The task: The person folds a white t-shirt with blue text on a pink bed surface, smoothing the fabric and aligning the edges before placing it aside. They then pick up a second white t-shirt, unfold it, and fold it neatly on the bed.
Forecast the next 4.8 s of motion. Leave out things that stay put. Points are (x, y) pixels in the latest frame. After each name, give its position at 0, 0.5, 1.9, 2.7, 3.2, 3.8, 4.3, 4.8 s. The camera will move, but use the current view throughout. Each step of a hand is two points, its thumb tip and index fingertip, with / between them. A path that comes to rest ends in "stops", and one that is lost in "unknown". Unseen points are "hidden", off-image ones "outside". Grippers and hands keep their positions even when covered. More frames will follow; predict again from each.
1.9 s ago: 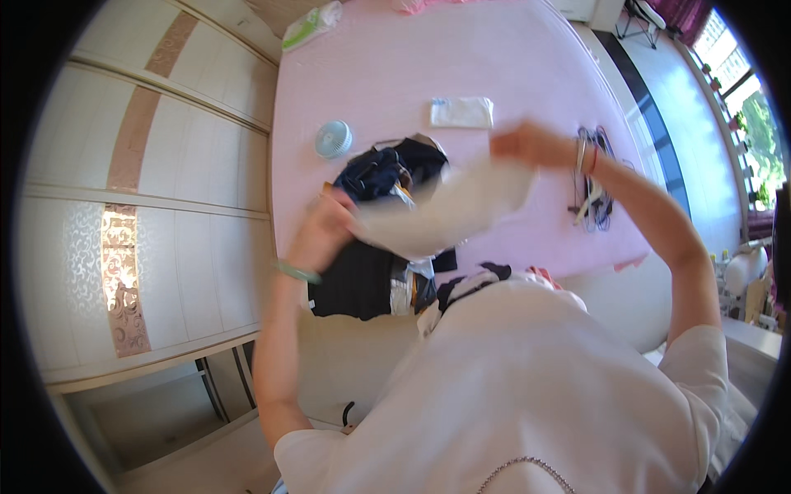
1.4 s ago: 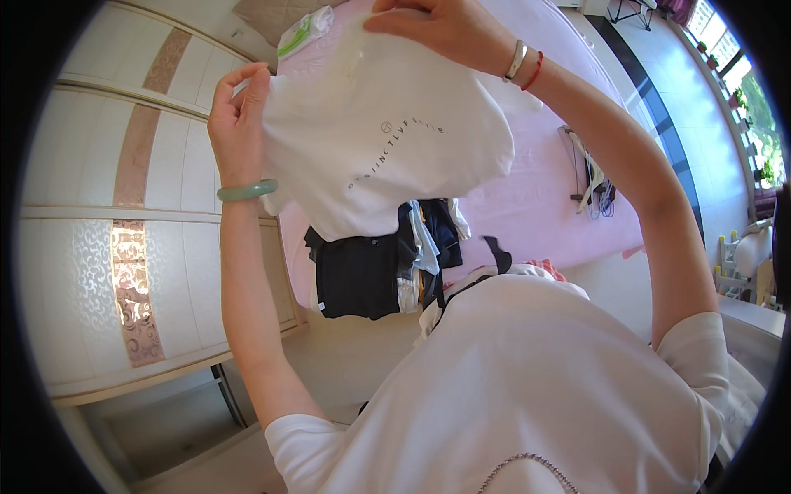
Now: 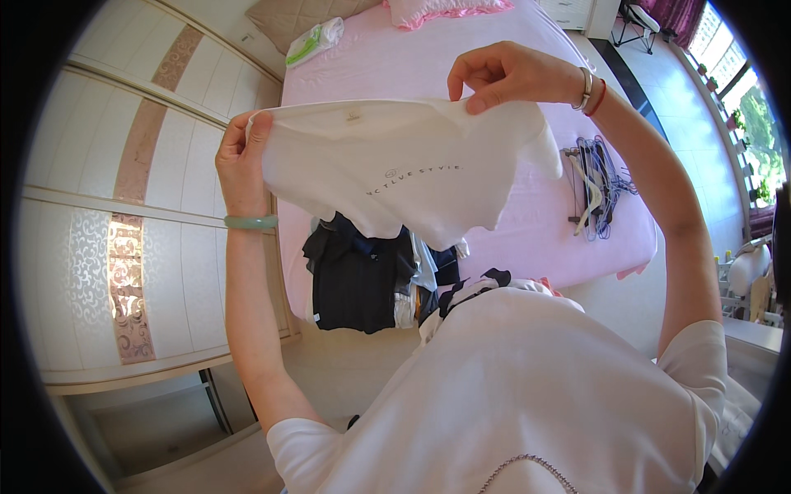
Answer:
white t-shirt with dark lettering: (395, 167) (386, 153) (408, 160) (412, 162) (359, 231) (389, 235) (405, 225) (411, 227)
left hand: (264, 112)/(268, 118) (265, 113)/(266, 118) (307, 157)/(303, 164) (295, 152)/(306, 147) (336, 177)/(334, 158) (378, 181)/(381, 153) (380, 198)/(359, 183) (330, 246)/(312, 223)
right hand: (470, 109)/(470, 102) (454, 85)/(461, 74) (468, 73)/(470, 69) (488, 93)/(488, 81) (422, 213)/(407, 190) (406, 194)/(413, 177) (446, 220)/(447, 195) (501, 228)/(494, 231)

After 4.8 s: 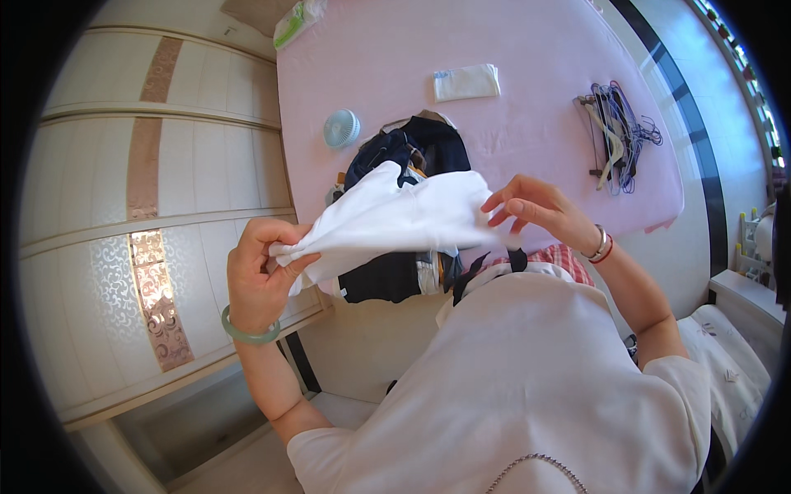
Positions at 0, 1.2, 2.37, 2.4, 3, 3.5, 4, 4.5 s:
white t-shirt with dark lettering: (402, 220) (404, 201) (390, 226) (390, 226) (397, 220) (430, 247) (454, 254) (451, 273)
left hand: (317, 254)/(294, 235) (311, 238)/(290, 222) (349, 277)/(324, 253) (349, 278)/(324, 254) (345, 277)/(321, 259) (367, 322)/(357, 319) (396, 328)/(412, 305) (406, 355)/(432, 327)
right hand: (506, 205)/(501, 207) (524, 167)/(509, 138) (426, 246)/(409, 211) (424, 247)/(407, 210) (448, 229)/(449, 217) (491, 258)/(485, 254) (516, 264)/(507, 250) (499, 319)/(472, 311)

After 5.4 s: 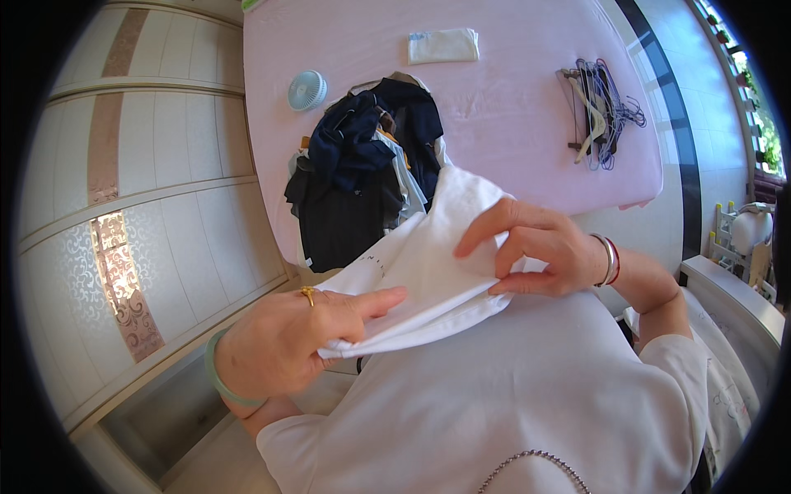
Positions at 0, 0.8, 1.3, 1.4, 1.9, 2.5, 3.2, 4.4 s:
white t-shirt with dark lettering: (430, 266) (384, 191) (412, 144) (409, 141) (438, 203) (481, 184) (458, 211) (464, 212)
left hand: (343, 342)/(351, 329) (314, 206)/(300, 183) (317, 172)/(317, 158) (311, 169)/(309, 157) (321, 265)/(323, 235) unknown
right hand: (494, 289)/(510, 275) (472, 150)/(483, 128) (530, 128)/(531, 115) (535, 124)/(535, 111) (554, 128)/(548, 101) (563, 121)/(561, 107) (547, 162)/(542, 177) (586, 132)/(578, 124)

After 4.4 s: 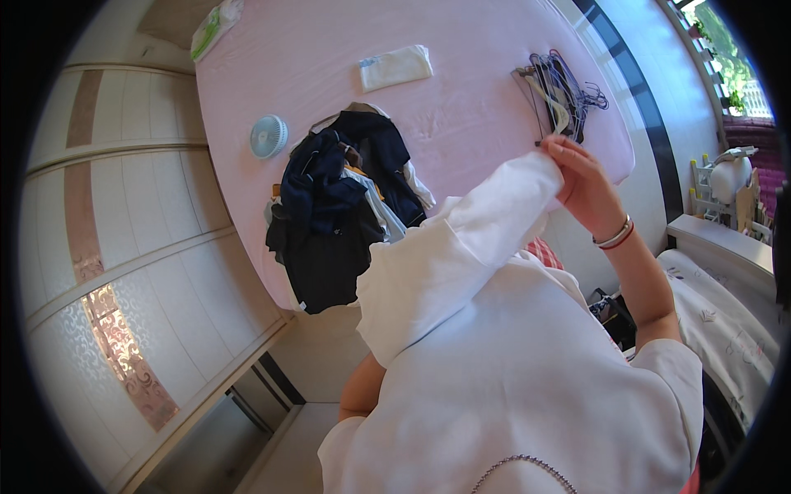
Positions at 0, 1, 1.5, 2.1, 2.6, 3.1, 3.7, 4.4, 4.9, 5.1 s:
white t-shirt with dark lettering: (445, 253) (433, 297) (442, 279) (426, 258) (411, 266) (465, 223) (472, 44) (478, 153) (479, 152) (480, 173)
right hand: (554, 149)/(544, 141) (530, 276)/(537, 267) (494, 204)/(494, 190) (508, 250)/(497, 198) (493, 312)/(455, 247) (513, 204)/(495, 195) (519, 71)/(513, 59) (503, 202)/(500, 189) (509, 193)/(509, 180) (514, 235)/(505, 226)

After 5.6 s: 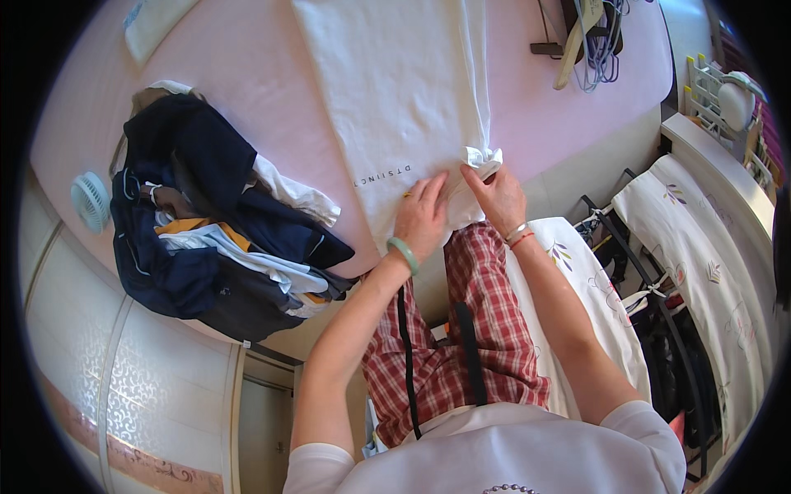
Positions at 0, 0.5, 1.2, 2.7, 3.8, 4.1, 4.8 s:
left hand: (447, 205)/(447, 189) (487, 210)/(489, 207) (466, 177)/(472, 161) (433, 221)/(424, 203) (474, 177)/(476, 158) (465, 208)/(468, 193) (446, 219)/(440, 210)
right hand: (475, 176)/(485, 177) (543, 156)/(548, 148) (503, 203)/(517, 183) (469, 157)/(480, 150) (518, 178)/(529, 170) (505, 204)/(516, 182) (467, 194)/(460, 172)

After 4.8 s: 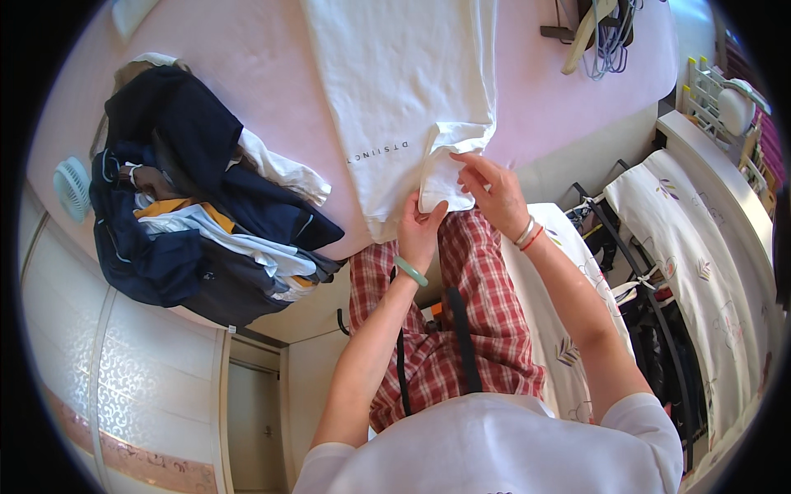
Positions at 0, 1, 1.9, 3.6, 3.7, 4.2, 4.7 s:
white t-shirt with dark lettering: (408, 99) (406, 92) (407, 64) (406, 46) stops
left hand: (441, 201)/(434, 192) (401, 203)/(407, 192) (348, 144)/(364, 134) (355, 141)/(334, 129) (351, 142)/(331, 129) (395, 70)/(396, 26) (320, 113)/(331, 79)
right hand: (465, 176)/(457, 153) (479, 172)/(452, 160) (482, 123)/(459, 111) (472, 111)/(482, 90) (474, 111)/(486, 88) (418, 85)/(414, 29) (498, 94)/(468, 64)

